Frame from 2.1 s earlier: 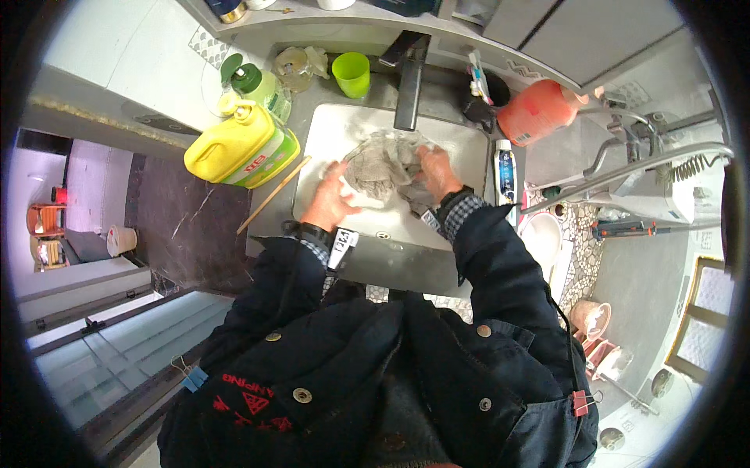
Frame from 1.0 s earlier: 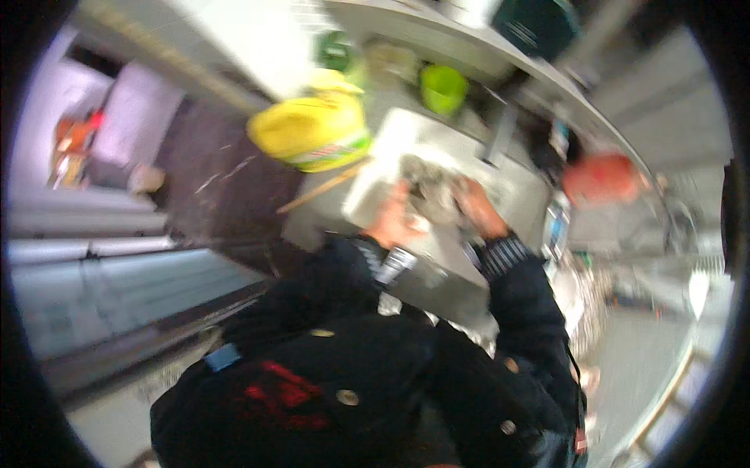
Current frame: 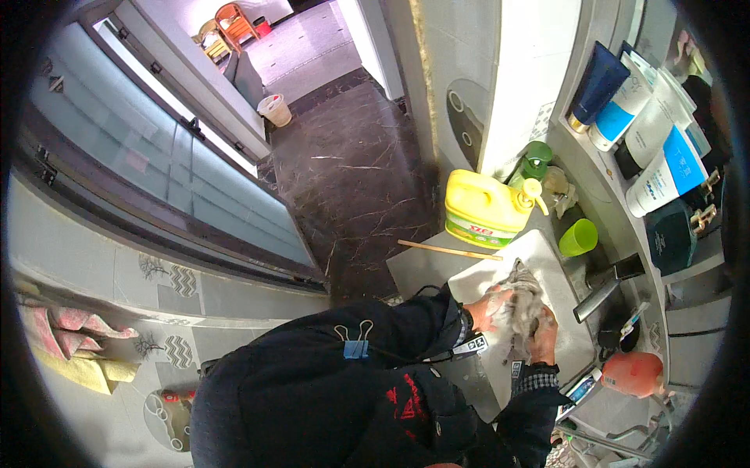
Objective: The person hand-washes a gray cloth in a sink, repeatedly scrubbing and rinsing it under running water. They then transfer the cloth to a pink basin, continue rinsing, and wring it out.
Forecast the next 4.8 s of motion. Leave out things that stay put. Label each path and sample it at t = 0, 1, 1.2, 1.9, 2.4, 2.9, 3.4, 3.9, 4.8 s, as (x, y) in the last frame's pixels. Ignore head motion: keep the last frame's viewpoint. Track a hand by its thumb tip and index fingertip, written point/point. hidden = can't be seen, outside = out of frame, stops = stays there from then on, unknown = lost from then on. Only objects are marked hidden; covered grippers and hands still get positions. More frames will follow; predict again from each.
gray cloth: (520, 307) (516, 316) (521, 323) (535, 330) (537, 329) (530, 315) (523, 327) (526, 319) (523, 317)
left hand: (514, 303)/(510, 287) (495, 302)/(505, 294) (502, 314)/(516, 303) (526, 300)/(525, 280) (525, 298)/(530, 304) (522, 287)/(517, 290) (516, 293)/(525, 310) (525, 312)/(536, 308) (521, 305)/(528, 302)
right hand: (543, 313)/(541, 307) (551, 339)/(552, 343) (547, 335)/(561, 328) (558, 330)/(556, 332) (508, 331)/(524, 319) (558, 312)/(556, 317) (504, 345)/(524, 323) (553, 305)/(554, 316) (540, 304)/(544, 305)

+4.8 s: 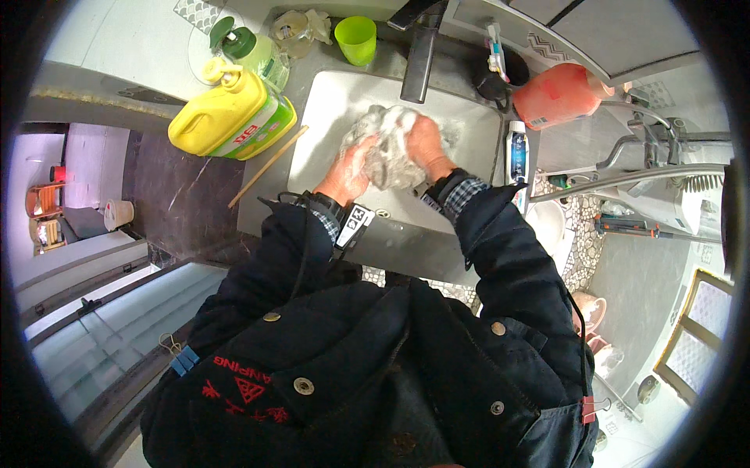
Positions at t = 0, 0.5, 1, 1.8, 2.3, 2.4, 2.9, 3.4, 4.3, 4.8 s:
gray cloth: (389, 147) (391, 139) (399, 145) (386, 148) (396, 132) (385, 131) (393, 136) (405, 137) (377, 151) (370, 153)
black faucet handle: (412, 12) (412, 12) (418, 13) (425, 2) stops
left hand: (372, 141)/(379, 132) (370, 152)/(364, 159) (391, 170)/(393, 166) (387, 156)/(386, 147) (360, 142)/(360, 147) (366, 146)/(366, 154) (391, 148)/(394, 147) (367, 115)/(374, 116) (377, 159)/(385, 151) (338, 137)/(336, 147)
right hand: (391, 123)/(400, 119) (407, 186)/(402, 181) (389, 41)/(414, 37) (403, 164)/(410, 152) (411, 135)/(439, 114) (398, 135)/(423, 119) (420, 165)/(432, 144) (446, 156)/(445, 137) (373, 152)/(387, 155) (394, 163)/(402, 161)

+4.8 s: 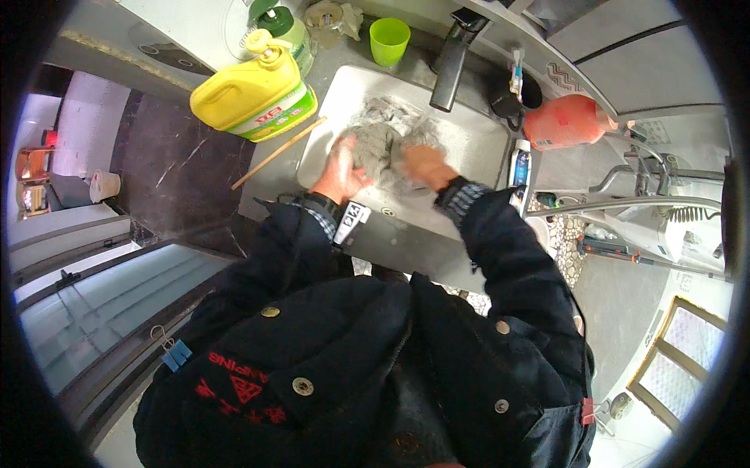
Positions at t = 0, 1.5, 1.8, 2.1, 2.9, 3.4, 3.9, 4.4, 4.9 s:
gray cloth: (380, 152) (460, 145) (488, 160) (504, 168) (503, 161) (428, 156) (395, 183) (422, 166) (390, 171)
left hand: (353, 132)/(346, 142) (425, 177)/(428, 175) (432, 174)/(437, 167) (428, 183)/(429, 180) (396, 130)/(396, 129) (391, 121)/(385, 112) (404, 163)/(419, 161) (410, 152)/(422, 152) (384, 143)/(410, 152)
right hand: (401, 165)/(408, 164) (491, 127)/(486, 128) (525, 152)/(523, 146) (561, 159)/(551, 157) (540, 152)/(539, 142) (449, 151)/(459, 135) (406, 205)/(403, 175) (430, 139)/(435, 138) (401, 191)/(394, 175)

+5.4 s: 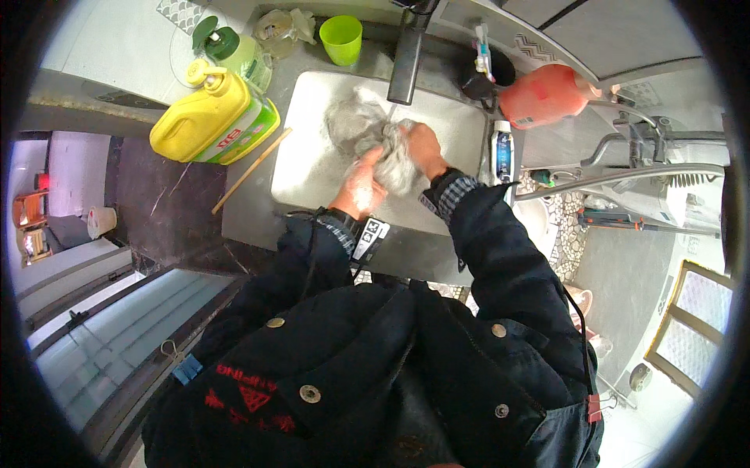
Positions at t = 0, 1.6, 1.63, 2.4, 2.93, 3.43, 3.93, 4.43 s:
gray cloth: (394, 158) (379, 170) (380, 169) (370, 145) (366, 176) (385, 141) (377, 180) (394, 165)
left hand: (372, 148)/(387, 146) (379, 170)/(377, 151) (379, 167)/(381, 150) (345, 153)/(349, 169) (393, 174)/(392, 155) (332, 146)/(341, 157) (364, 149)/(387, 150) (359, 150)/(370, 151)
right hand: (399, 125)/(410, 136) (381, 198)/(391, 196) (377, 194)/(388, 193) (391, 170)/(401, 148) (363, 169)/(377, 168) (422, 131)/(434, 116) (389, 194)/(386, 176) (407, 128)/(410, 136)

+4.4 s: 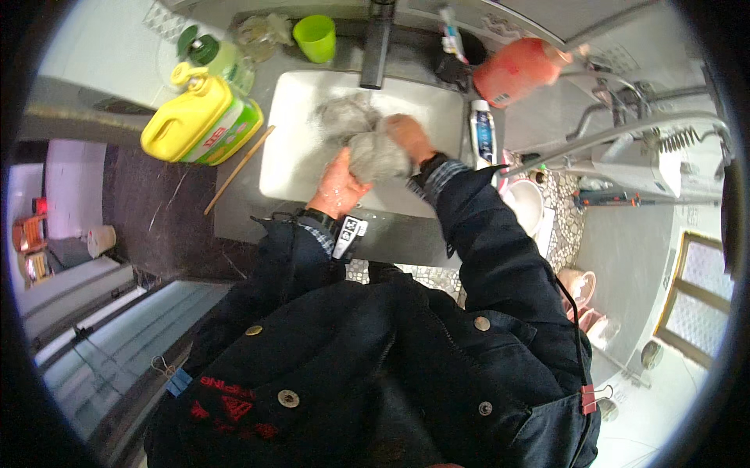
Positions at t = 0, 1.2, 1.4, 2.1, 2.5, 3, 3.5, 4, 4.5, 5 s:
gray cloth: (377, 154) (378, 150) (380, 133) (345, 157) (367, 126) (337, 164) (351, 153) (330, 151) (355, 136) (328, 156)
left hand: (341, 141)/(353, 142) (373, 152)/(376, 136) (316, 139)/(329, 151) (335, 145)/(351, 143) (308, 131)/(318, 134) (336, 144)/(352, 142) (360, 152)/(358, 136) (326, 157)/(307, 140) (352, 189)/(318, 148) (334, 152)/(350, 147)
right hand: (388, 118)/(392, 126) (383, 121)/(403, 123) (403, 124)/(423, 108) (336, 146)/(346, 152) (390, 119)/(404, 112) (344, 175)/(347, 168) (350, 142)/(353, 141) (342, 162)/(349, 152) (359, 164)/(365, 158) (329, 166)/(346, 140)

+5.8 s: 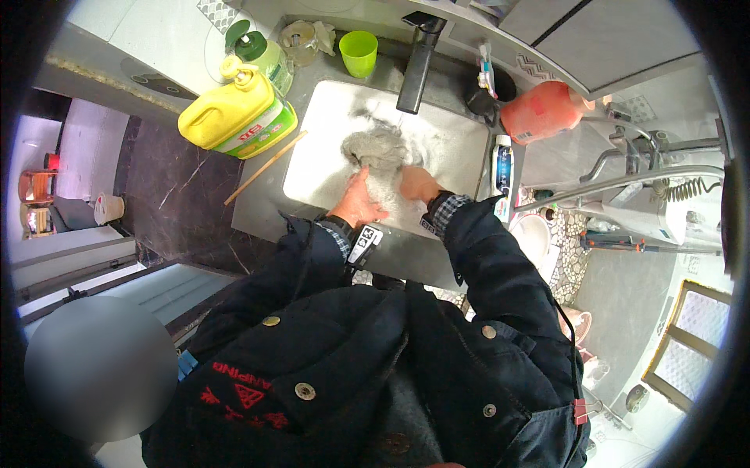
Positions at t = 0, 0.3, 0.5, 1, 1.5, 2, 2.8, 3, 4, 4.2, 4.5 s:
gray cloth: (380, 159) (378, 165) (380, 167) (397, 155) (375, 184) (402, 174) (362, 150) (363, 154) (364, 173) stops
left hand: (359, 158)/(369, 173) (367, 150)/(390, 150) (385, 159)/(395, 152) (355, 162)/(361, 162) (376, 165)/(385, 160) (391, 167)/(392, 153) (345, 170)/(334, 140) (354, 192)/(360, 179) (345, 204)/(341, 197) stops
right hand: (402, 183)/(406, 180) (385, 189)/(392, 175) (372, 162)/(387, 161) (434, 158)/(441, 149) (382, 193)/(387, 180) (417, 153)/(424, 157) (357, 191)/(336, 177) (381, 201)/(360, 195) (398, 157)/(401, 157) stops

